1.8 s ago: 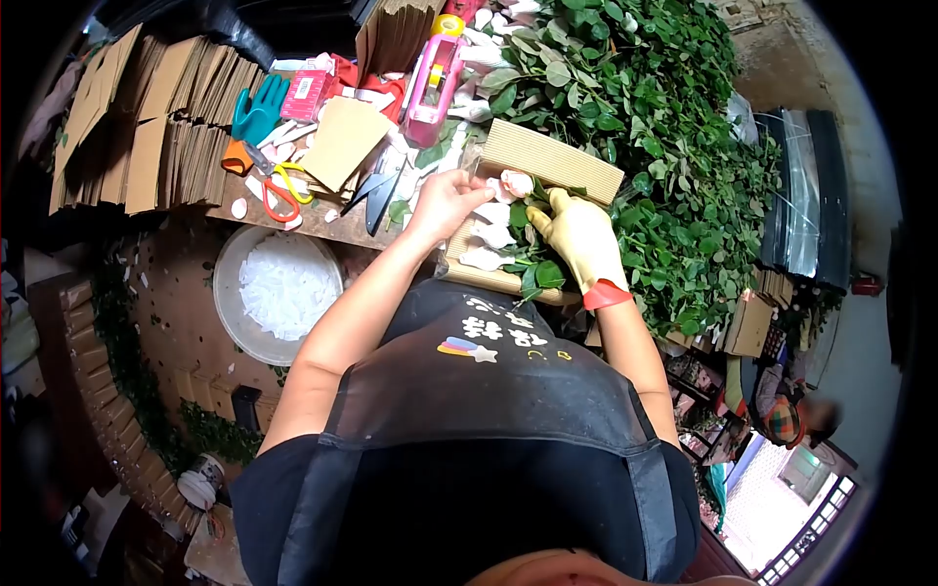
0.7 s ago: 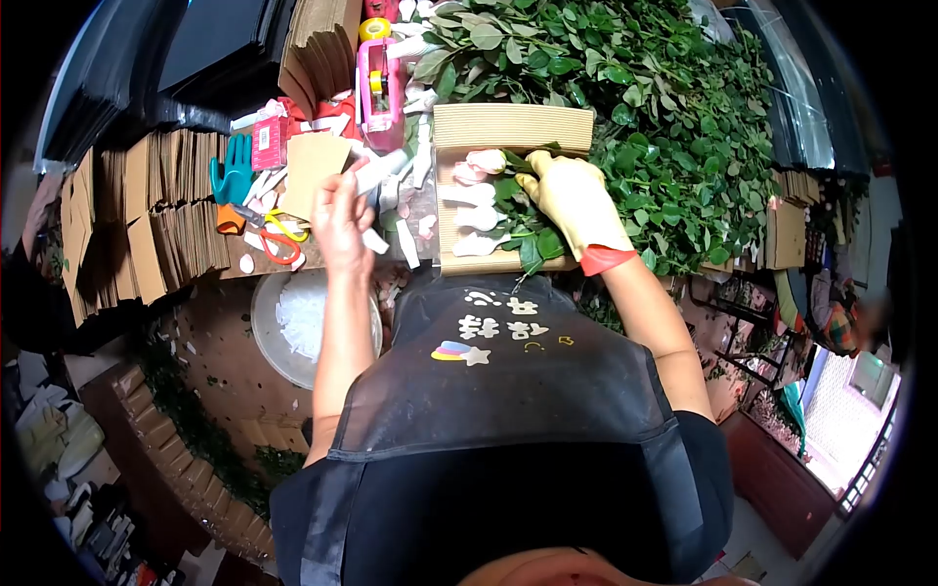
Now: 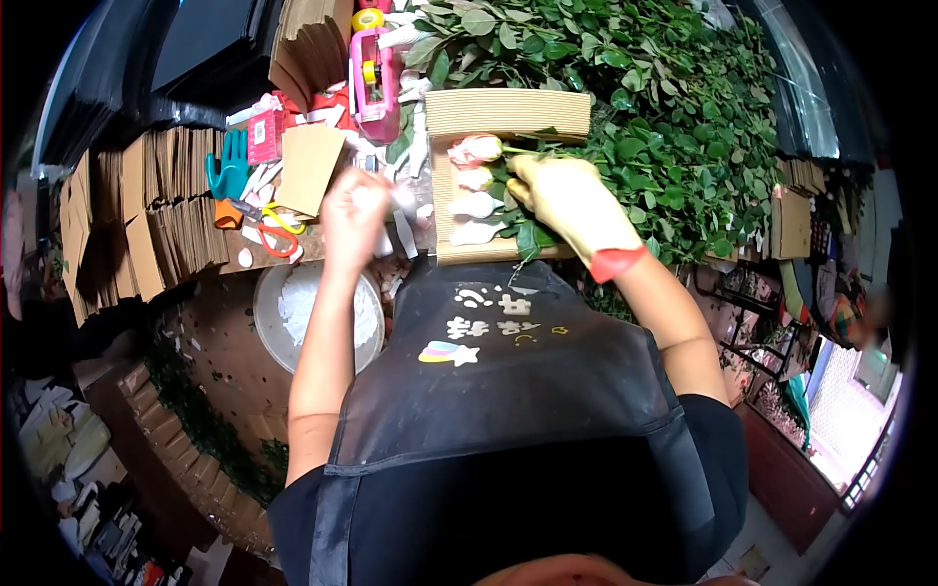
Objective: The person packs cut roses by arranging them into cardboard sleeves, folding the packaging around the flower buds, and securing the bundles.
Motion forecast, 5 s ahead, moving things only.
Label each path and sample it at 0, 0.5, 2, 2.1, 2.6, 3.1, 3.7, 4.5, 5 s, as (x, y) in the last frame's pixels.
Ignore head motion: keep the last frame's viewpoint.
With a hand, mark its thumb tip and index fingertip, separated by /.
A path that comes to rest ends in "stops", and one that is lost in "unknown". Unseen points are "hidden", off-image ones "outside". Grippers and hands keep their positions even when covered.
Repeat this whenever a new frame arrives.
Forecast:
white mesh bud sleeve: (475, 233) (475, 233) (465, 228) (448, 231) hidden hidden hidden hidden hidden
white mesh bud sleeve: (475, 205) (475, 204) (435, 285) (416, 288) hidden hidden hidden hidden hidden
left hand: (388, 179)/(382, 190) (459, 202)/(446, 214) (438, 228)/(437, 241) (394, 237)/(397, 249) (437, 235)/(399, 189) (480, 243)/(464, 195) (476, 223)/(471, 200) (483, 199)/(466, 178) (481, 199)/(456, 164)
right hand: (515, 183)/(527, 181) (513, 200)/(514, 197) (508, 220)/(510, 213) (512, 221)/(513, 217) (513, 227)/(522, 225) (504, 208)/(512, 205) (508, 199)/(517, 196) (500, 190)/(501, 177) (494, 170)/(505, 169)

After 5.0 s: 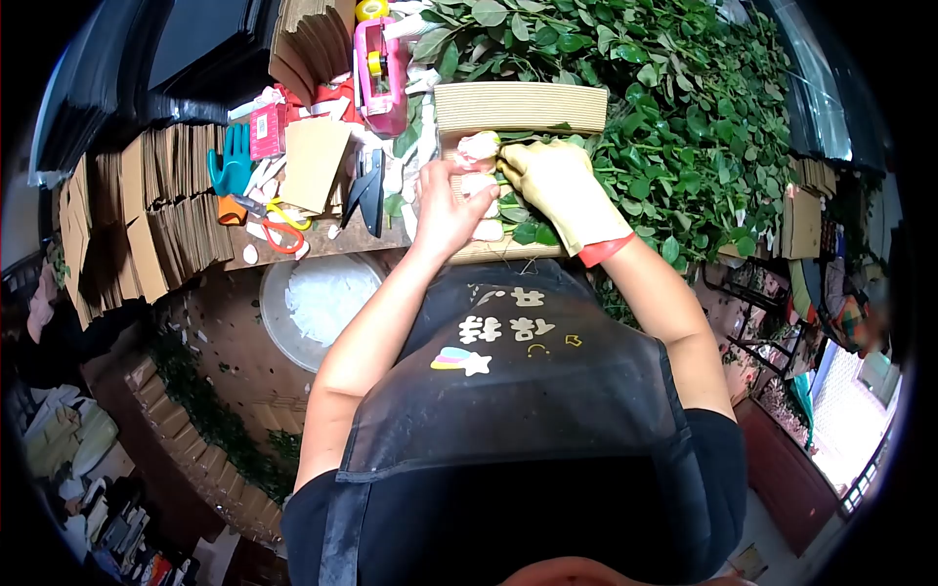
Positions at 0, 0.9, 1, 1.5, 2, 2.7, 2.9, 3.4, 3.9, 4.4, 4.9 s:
small cardboard divider: (314, 164) (314, 164) (314, 164) (314, 164) (311, 178) (497, 188) (503, 189) (501, 190) hidden hidden hidden
left hand: (492, 196)/(465, 160) (490, 175)/(473, 167) (493, 176)/(474, 165) (486, 168)/(477, 148) (480, 149)/(491, 151) (441, 178)/(435, 158) (494, 210)/(489, 154) (499, 234)/(492, 144) (467, 158)/(475, 133) (492, 230)/(510, 209) (498, 228)/(502, 213)
right hand: (506, 167)/(517, 165) (499, 156)/(504, 147) (500, 157)/(505, 147) (423, 165)/(408, 148) (330, 177)/(323, 168) (499, 182)/(516, 204) (509, 182)/(520, 200) (569, 276)/(577, 278) (544, 196)/(548, 189) (535, 161)/(537, 145) (513, 182)/(509, 174)

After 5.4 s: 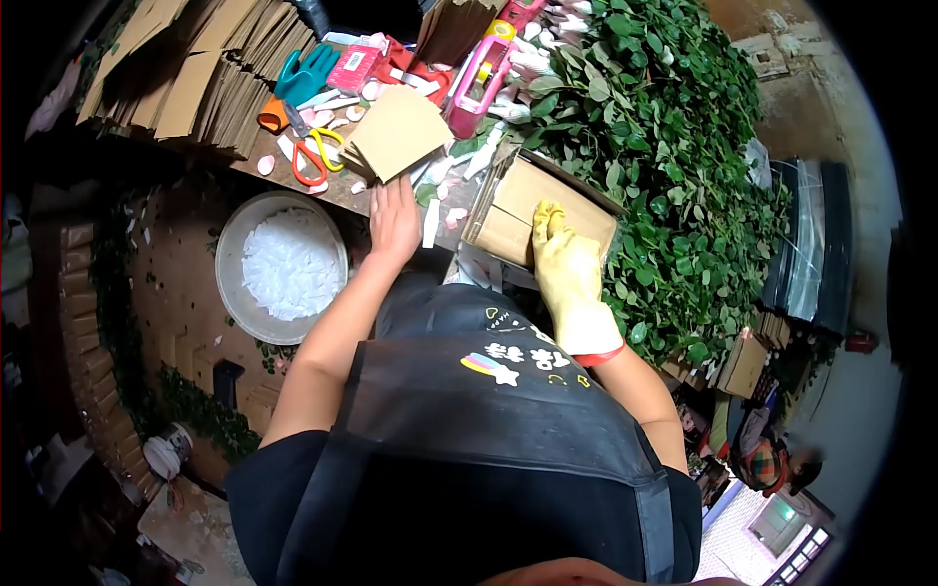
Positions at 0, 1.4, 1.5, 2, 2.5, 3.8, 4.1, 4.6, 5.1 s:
black stapler: hidden (457, 198) (460, 194) (474, 208) (443, 197) hidden (480, 153) (659, 264) (616, 297)
left hand: (413, 204)/(405, 175) (432, 235)/(462, 191) (433, 233)/(465, 191) (436, 230)/(444, 208) (431, 226)/(432, 220) (469, 135)/(470, 131) (475, 200)/(470, 149) (556, 269)/(594, 209) (555, 265)/(583, 221)
right hand: (557, 245)/(549, 205) (556, 245)/(549, 204) (558, 245)/(550, 204) (559, 244)/(549, 203) (559, 245)/(550, 204) (551, 242)/(550, 209) (499, 286)/(556, 198) (620, 272)/(641, 258) (598, 332)/(619, 307)

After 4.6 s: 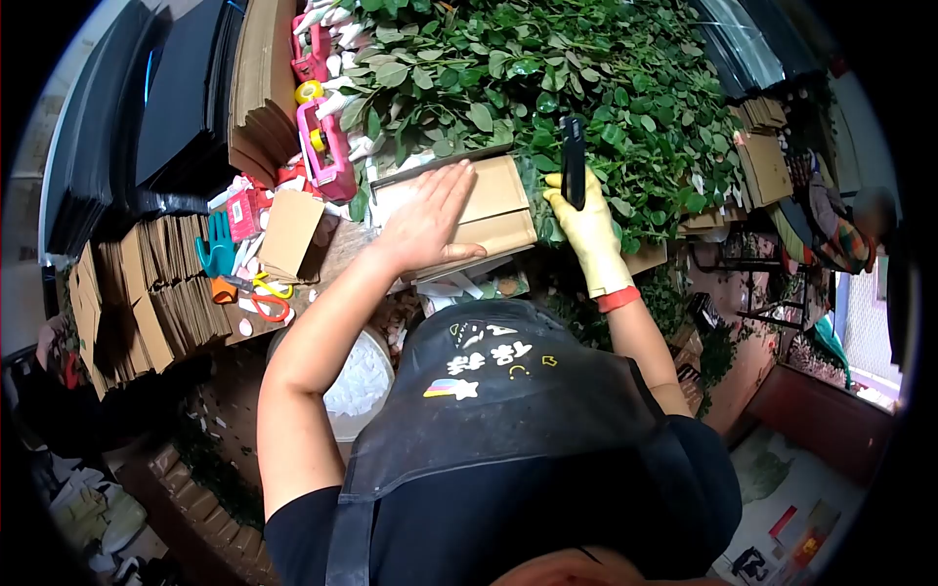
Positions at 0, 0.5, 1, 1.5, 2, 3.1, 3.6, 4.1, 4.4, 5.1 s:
black stapler: (573, 161) (553, 227) (544, 231) (365, 249) hidden (353, 261) stops
left hand: (480, 247)/(468, 171) (479, 243)/(472, 187) (478, 240)/(474, 188) (408, 257)/(386, 224) (343, 213)/(325, 203) (422, 215)/(403, 235) (320, 163)/(312, 172) (329, 256)/(343, 262) (337, 189)/(346, 200) (517, 144)/(515, 140)
right hand: (549, 197)/(559, 168) (563, 269)/(573, 228) (556, 261)/(569, 236) (482, 249)/(470, 219) (522, 221)/(510, 204) (482, 260)/(470, 243) (444, 272)/(434, 251) (322, 258)/(323, 259) (352, 294)/(364, 290) (572, 235)/(546, 243)

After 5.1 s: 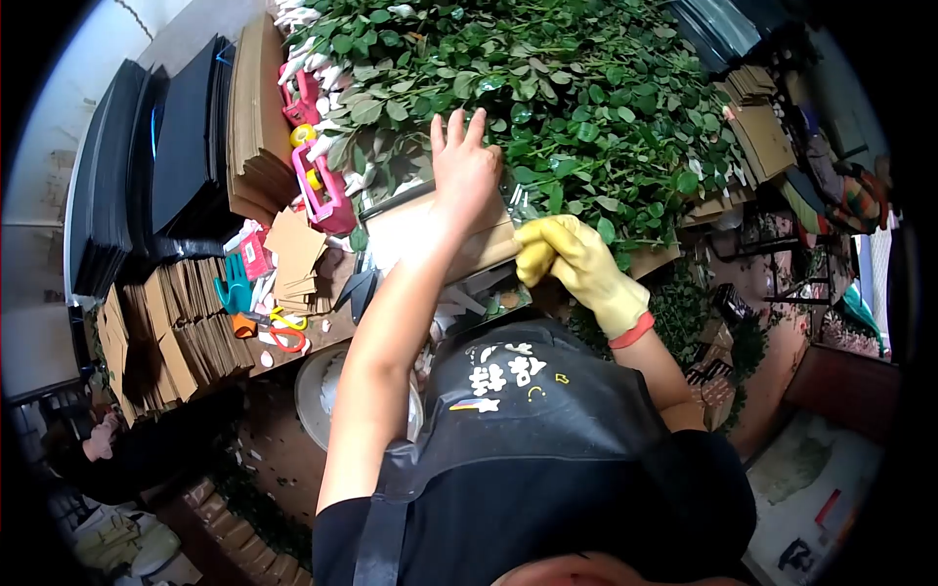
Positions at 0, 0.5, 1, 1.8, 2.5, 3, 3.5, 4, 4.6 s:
brown corrugated cardboard sleeve with roses: (443, 237) (443, 237) (443, 237) (534, 191) (735, 322) (700, 397) (627, 526) (540, 557) (506, 533)
left hand: (492, 158)/(490, 155) (494, 142)/(494, 113) (356, 286)/(338, 275) (453, 253)/(435, 165) (664, 361)/(691, 322) (678, 383)/(685, 385) (668, 397)/(674, 385) (640, 368)/(646, 365) (562, 477)/(591, 479)
right hand: (544, 238)/(521, 249) (520, 262)/(512, 273) (477, 305)/(463, 296) (668, 229)/(664, 190) (769, 415)/(773, 378) (730, 463)/(721, 449) (631, 553)/(617, 552) (525, 572)/(538, 577) (510, 552)/(502, 556)

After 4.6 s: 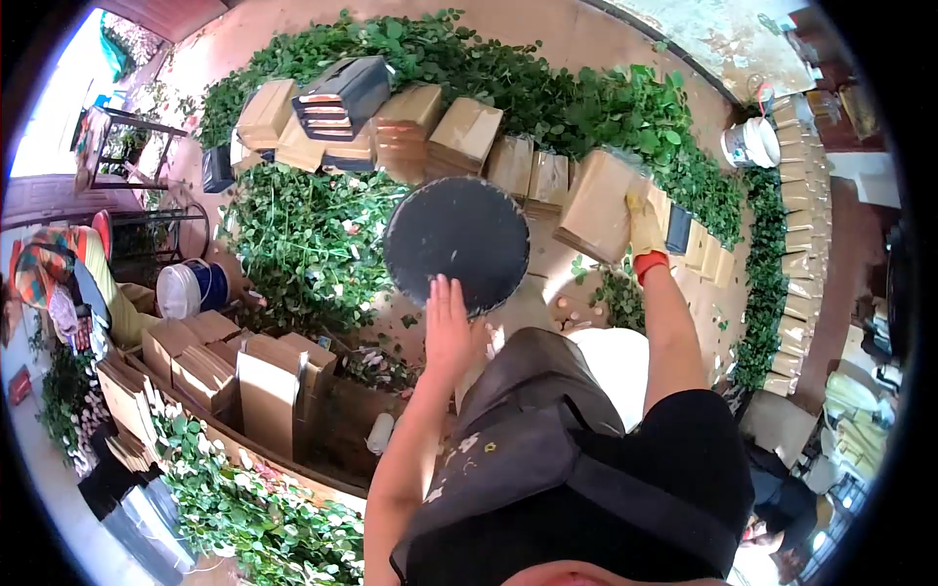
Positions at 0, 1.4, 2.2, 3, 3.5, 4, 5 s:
black corrugated sheet: hidden hidden outside outside outside outside (410, 553)
left hand: (480, 319)/(449, 280) (509, 287)/(474, 255) outside outside outside outside (422, 529)/(411, 547)
right hand: (626, 199)/(638, 188) (497, 231)/(480, 224) outside outside outside outside (405, 585)/(400, 584)

